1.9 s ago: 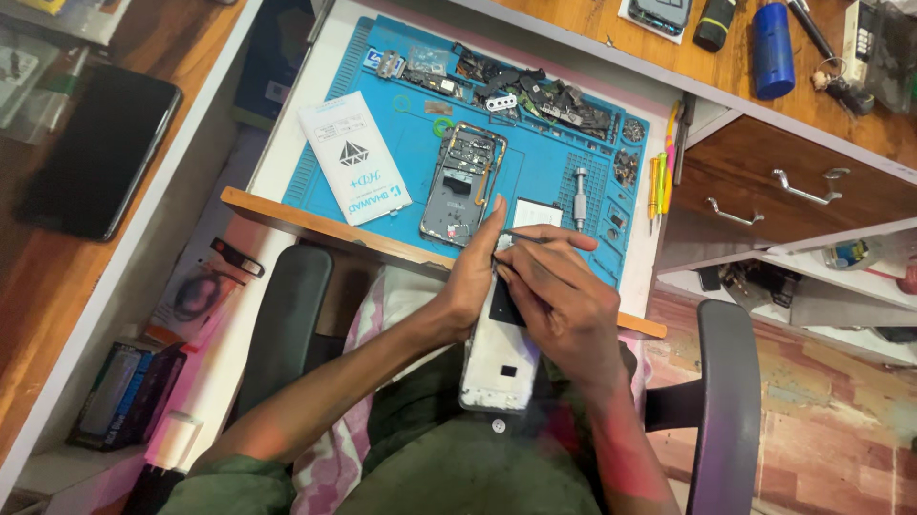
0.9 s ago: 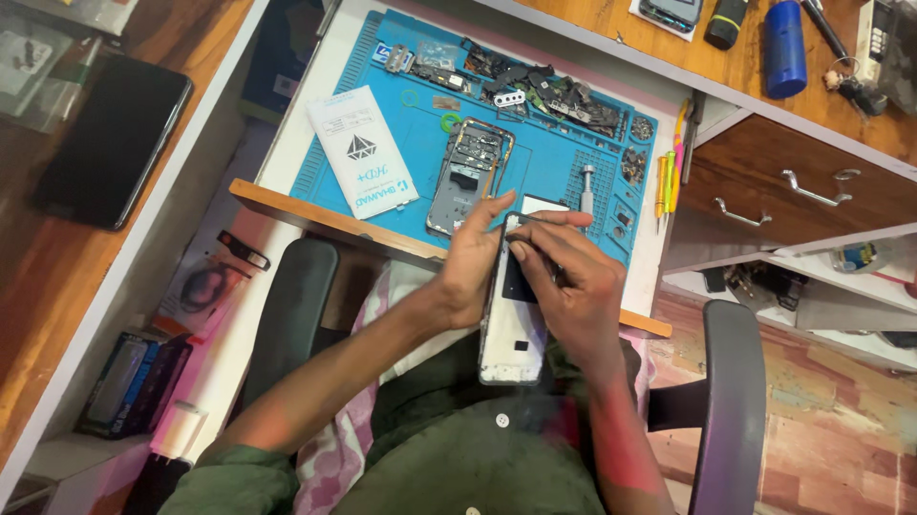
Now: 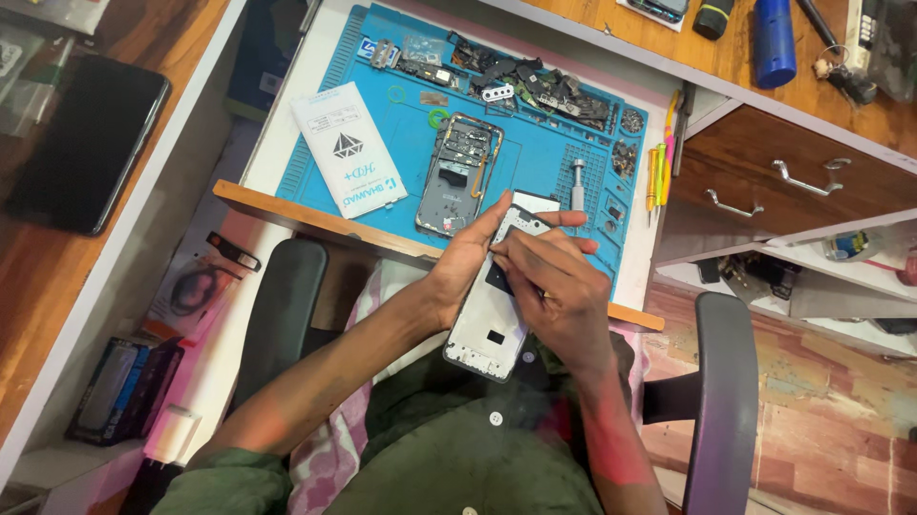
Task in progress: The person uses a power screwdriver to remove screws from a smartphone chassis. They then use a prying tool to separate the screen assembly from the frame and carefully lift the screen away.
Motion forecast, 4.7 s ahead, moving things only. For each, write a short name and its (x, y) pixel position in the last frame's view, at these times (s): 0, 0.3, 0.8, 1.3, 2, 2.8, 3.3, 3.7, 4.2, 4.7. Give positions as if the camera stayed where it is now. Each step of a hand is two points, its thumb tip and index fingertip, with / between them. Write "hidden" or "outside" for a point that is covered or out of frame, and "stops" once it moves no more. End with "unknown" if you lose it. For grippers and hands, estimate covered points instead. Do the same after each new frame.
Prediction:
silver phone midframe with black patch: (500, 292) (502, 287) (509, 287) (504, 282) (507, 280) (501, 278) (500, 280) (497, 266) (495, 257) (488, 248)
thin prying tool with yellow handle: (539, 289) (543, 286) (544, 282) (541, 280) (543, 275) (527, 292) (525, 298) (514, 299) (516, 312) hidden
left hand: (504, 188)/(584, 221) (502, 187)/(578, 218) (504, 190)/(570, 217) (496, 179)/(570, 205) (497, 178)/(573, 204) (488, 180)/(534, 205) (487, 182)/(527, 210) (476, 166)/(518, 198) (471, 157)/(521, 180) (454, 153)/(505, 173)
right hand: (508, 261)/(508, 242) (505, 248)/(513, 235) (507, 255)/(510, 240) (504, 247)/(509, 233) (501, 245)/(510, 225) (486, 263)/(491, 248) (485, 272)/(487, 252) (475, 269)/(483, 248) (474, 291)/(474, 271) (461, 287)/(467, 270)

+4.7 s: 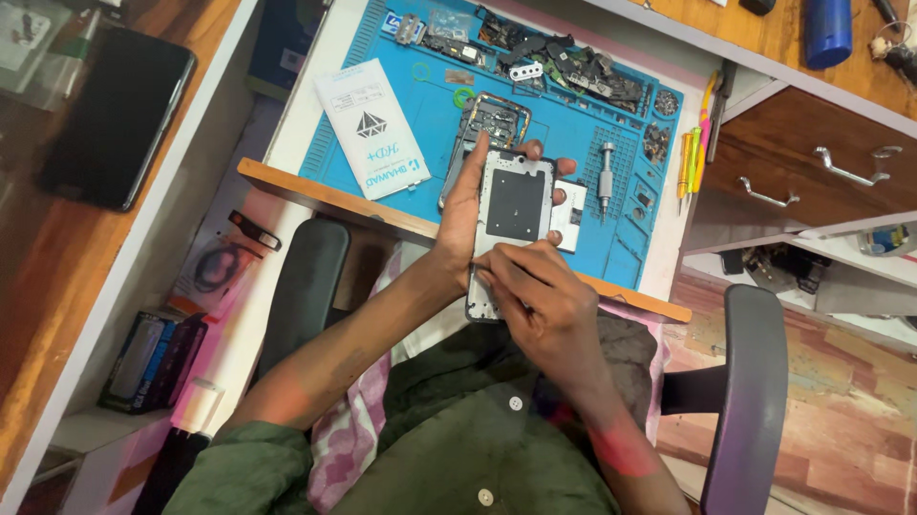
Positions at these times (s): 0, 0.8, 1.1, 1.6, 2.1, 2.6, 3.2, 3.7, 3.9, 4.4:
left hand: (480, 135)/(532, 158) (473, 133)/(521, 154) (481, 129)/(541, 150) (492, 142)/(552, 166) (477, 135)/(529, 158) (475, 136)/(522, 162) (458, 134)/(506, 155) stops
right hand: (482, 275)/(490, 257) (485, 302)/(483, 278) (509, 251)/(514, 229) (503, 231)/(511, 210) (470, 283)/(473, 265) (480, 268)/(486, 249) (477, 289)/(480, 269) (486, 300)/(482, 278) (484, 292)/(484, 273) (490, 315)/(480, 292)

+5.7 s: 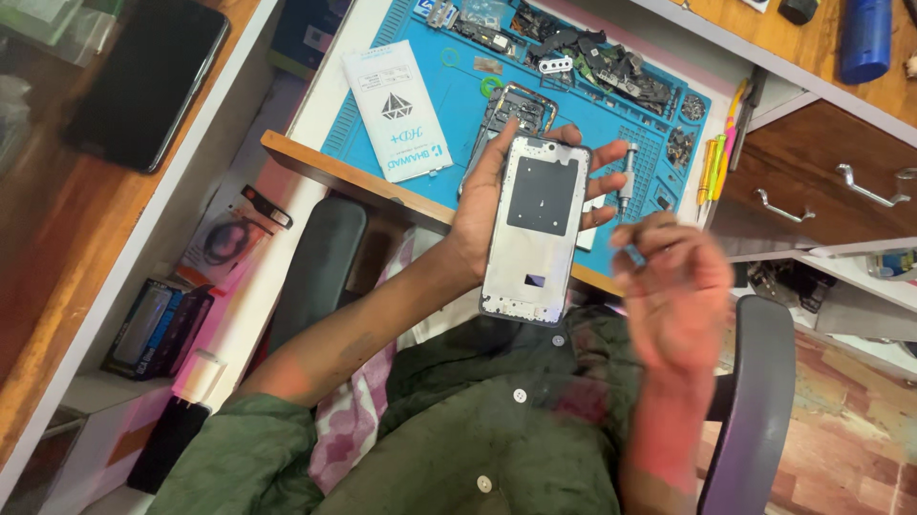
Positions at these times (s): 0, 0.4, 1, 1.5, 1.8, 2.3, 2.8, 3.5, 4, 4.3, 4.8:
silver phone midframe with black patch: (534, 230) (548, 242) (562, 261) (562, 262) (562, 263) (559, 273) (562, 271) (560, 278) (564, 275) (565, 274) (555, 273)
thin prying tool with yellow handle: hidden hidden hidden hidden hidden (607, 252) (612, 250) hidden hidden hidden (591, 278)
left hand: (512, 119)/(565, 147) (526, 124)/(596, 159) (532, 165)/(593, 179) (538, 157)/(598, 183) (537, 160)/(597, 187) (551, 162)/(603, 189) (567, 162)/(633, 190) (566, 181)/(630, 193) (570, 161)/(649, 180) (576, 155)/(654, 182) (563, 151)/(647, 175)
right hand: (664, 257)/(664, 265) (770, 218)/(762, 226) (587, 203)/(602, 169) (577, 186)/(591, 169) (576, 187)/(590, 170) (569, 205)/(577, 187) (574, 212)/(583, 195) (571, 195)/(581, 176) (592, 200)/(604, 179) (588, 195)/(602, 176) (556, 236)/(568, 215)

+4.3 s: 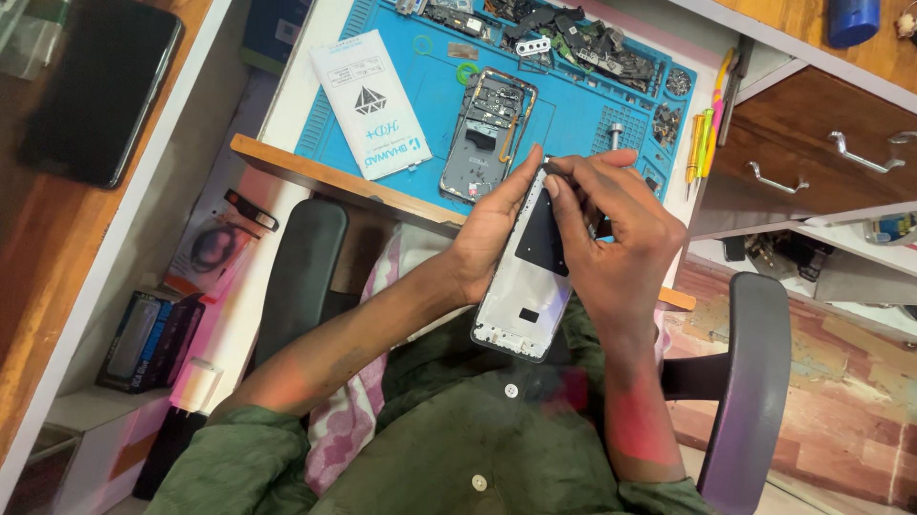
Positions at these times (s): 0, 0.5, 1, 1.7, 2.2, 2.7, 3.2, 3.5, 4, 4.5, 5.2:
thin prying tool with yellow handle: hidden (560, 263) (575, 236) (583, 252) (588, 246) (586, 244) (579, 256) (583, 250) (580, 257) (585, 252) (564, 255)
left hand: (539, 138)/(620, 160) (525, 134)/(612, 153) (530, 137)/(611, 152) (545, 153)/(623, 167) (546, 154)/(624, 161) (545, 156)/(623, 163) (537, 160)/(609, 171) (541, 158)/(612, 170) (537, 162)/(605, 177) (540, 159)/(610, 171) (523, 141)/(599, 151)
right hand: (553, 178)/(564, 158) (523, 223)/(532, 200) (534, 190)/(544, 166) (542, 218)/(547, 200) (548, 207)/(557, 185) (546, 207)/(555, 185) (536, 224)/(539, 204) (541, 218)/(547, 202) (533, 226)/(540, 203) (540, 216)/(546, 194) (524, 218)/(530, 199)

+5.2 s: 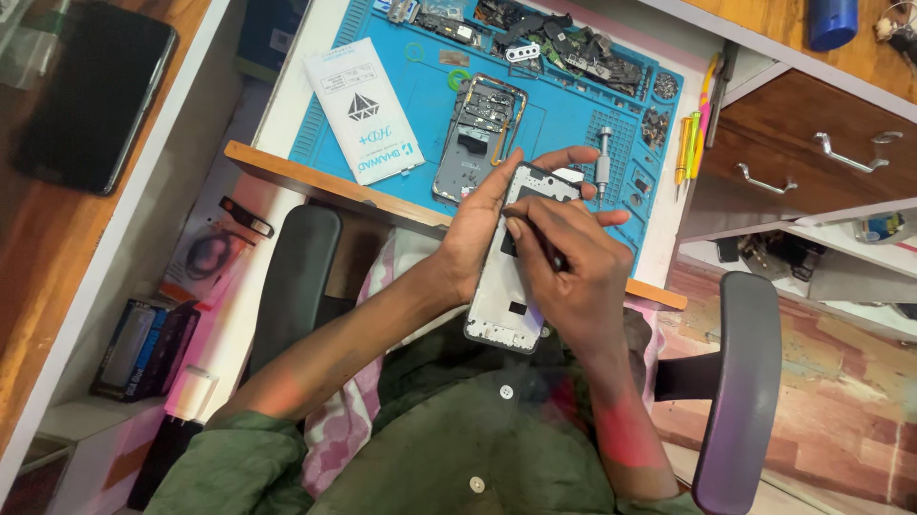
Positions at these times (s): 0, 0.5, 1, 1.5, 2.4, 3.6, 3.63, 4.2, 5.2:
silver phone midframe with black patch: (523, 257) (520, 258) (506, 238) (517, 263) (567, 247) (611, 221) (607, 223) (597, 210) (586, 208)
thin prying tool with yellow handle: (556, 257) (551, 255) hidden hidden hidden hidden hidden hidden (593, 271)
left hand: (514, 146)/(588, 155) (510, 146)/(582, 156) (495, 125)/(563, 140) (524, 148)/(587, 147) (544, 198)/(600, 185) (620, 323)/(579, 135) (620, 317)/(578, 137) (604, 282)/(569, 142) (593, 252)/(577, 160)
right hand: (515, 221)/(521, 202) (511, 220)/(518, 200) (466, 306)/(467, 285) (549, 202)/(551, 179) (618, 185)/(634, 165) (702, 161)/(710, 146) (695, 161)/(705, 146) (588, 193)/(606, 170) (559, 212)/(568, 194)

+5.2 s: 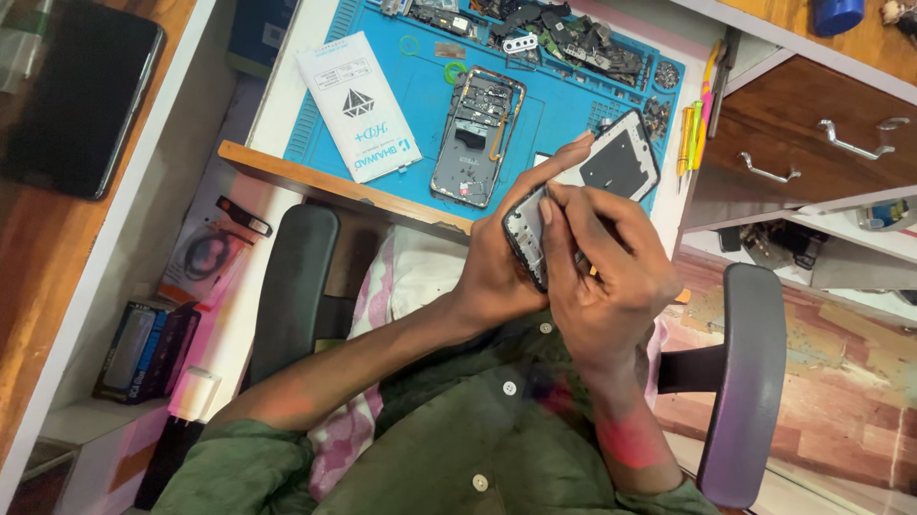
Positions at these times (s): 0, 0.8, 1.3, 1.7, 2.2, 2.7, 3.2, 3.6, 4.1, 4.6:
thin prying tool with yellow handle: (587, 265) (585, 266) (584, 267) (596, 256) (572, 273) (565, 275) (568, 260) (568, 266) (546, 281) (564, 275)
left hand: (588, 245)/(570, 152) (607, 265)/(559, 136) (587, 253)/(567, 153) (592, 264)/(563, 157) (562, 238)/(551, 161) (553, 228)/(550, 166) (568, 231)/(546, 154) (560, 225)/(546, 157) (528, 235)/(553, 167) (564, 241)/(548, 170)
right hand: (552, 205)/(561, 187) (573, 197)/(592, 171) (547, 210)/(558, 192) (559, 200)/(573, 177) (536, 221)/(547, 204) (529, 224)/(541, 209) (527, 215)/(540, 198) (523, 218)/(535, 199) (505, 236)/(516, 215) (505, 233)/(515, 208)

